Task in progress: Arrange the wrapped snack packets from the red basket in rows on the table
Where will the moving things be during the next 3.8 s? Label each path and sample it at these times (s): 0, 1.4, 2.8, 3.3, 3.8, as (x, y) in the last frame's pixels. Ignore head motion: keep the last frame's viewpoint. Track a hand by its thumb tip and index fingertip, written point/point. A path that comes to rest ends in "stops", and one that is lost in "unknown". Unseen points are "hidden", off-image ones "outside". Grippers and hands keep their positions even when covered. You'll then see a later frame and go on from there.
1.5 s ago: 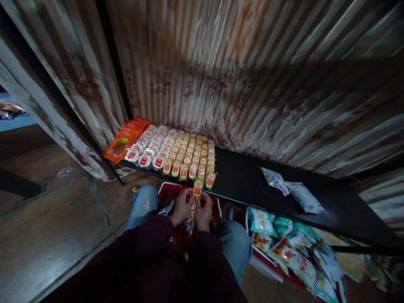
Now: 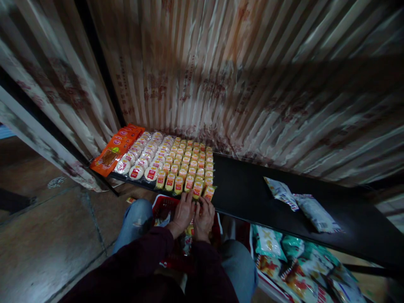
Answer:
left hand: (192, 203)/(194, 191) (194, 200)/(197, 190) (178, 222)/(183, 217) (172, 244)/(171, 246) (175, 241)/(176, 237)
right hand: (199, 204)/(199, 198) (202, 200)/(207, 189) (184, 236)/(179, 235) (172, 248)/(169, 243) (192, 231)/(195, 222)

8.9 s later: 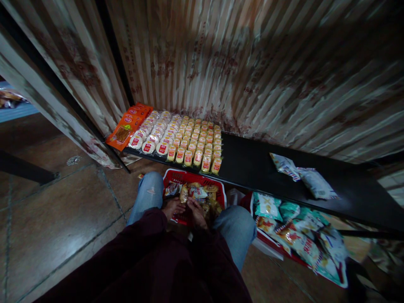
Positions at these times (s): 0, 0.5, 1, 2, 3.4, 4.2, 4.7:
small yellow wrapped cake with red label: (184, 194) (181, 193) (182, 195) (190, 199) (188, 197) (194, 175) (199, 165)
left hand: (184, 199)/(183, 201) (183, 203)/(184, 201) (183, 205)/(184, 201) (185, 206)/(186, 201) (187, 201)/(185, 200) (189, 182)/(190, 179) (193, 171)/(195, 167)
right hand: (188, 202)/(188, 199) (186, 202)/(185, 199) (186, 202)/(185, 199) (188, 202)/(188, 198) (188, 201)/(187, 197) (194, 183)/(196, 180) (199, 171)/(202, 167)

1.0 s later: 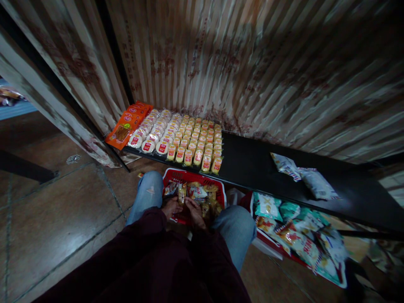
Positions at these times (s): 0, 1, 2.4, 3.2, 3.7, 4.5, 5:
small yellow wrapped cake with red label: (182, 194) (190, 199) (188, 197) (194, 175) (199, 164) (198, 161) (200, 159)
left hand: (183, 204)/(184, 201) (185, 205)/(186, 200) (187, 201)/(184, 200) (189, 182)/(190, 179) (193, 171)/(195, 166) (194, 171)/(198, 167) (194, 170)/(200, 162)
right hand: (186, 201)/(185, 199) (187, 201)/(188, 197) (188, 201)/(187, 197) (194, 183)/(196, 180) (200, 171)/(202, 167) (200, 170)/(200, 164) (202, 168)/(207, 160)

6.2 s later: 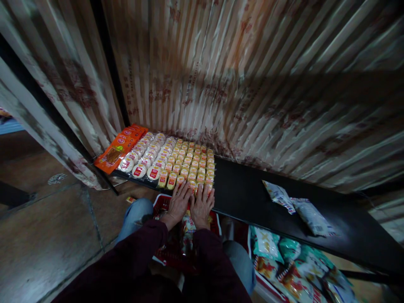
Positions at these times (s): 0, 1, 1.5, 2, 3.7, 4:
left hand: (187, 197)/(192, 189) (175, 232)/(183, 226) (168, 243)/(172, 245) (177, 226)/(181, 215) (172, 225)/(171, 230) (171, 229)/(169, 227)
right hand: (193, 195)/(200, 186) (182, 232)/(182, 220) unknown

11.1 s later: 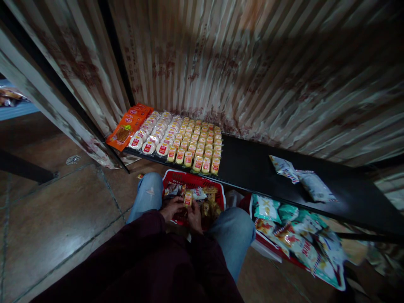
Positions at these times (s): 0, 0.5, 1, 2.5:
small yellow wrapped cake with red label: (187, 199) (188, 193) (187, 176) (189, 161)
left hand: (188, 205)/(184, 202) (189, 197)/(184, 196) (186, 181)/(184, 177) (185, 168)/(187, 159)
right hand: (189, 205)/(190, 199) (189, 200)/(191, 194) (188, 184)/(191, 178) (200, 168)/(207, 160)

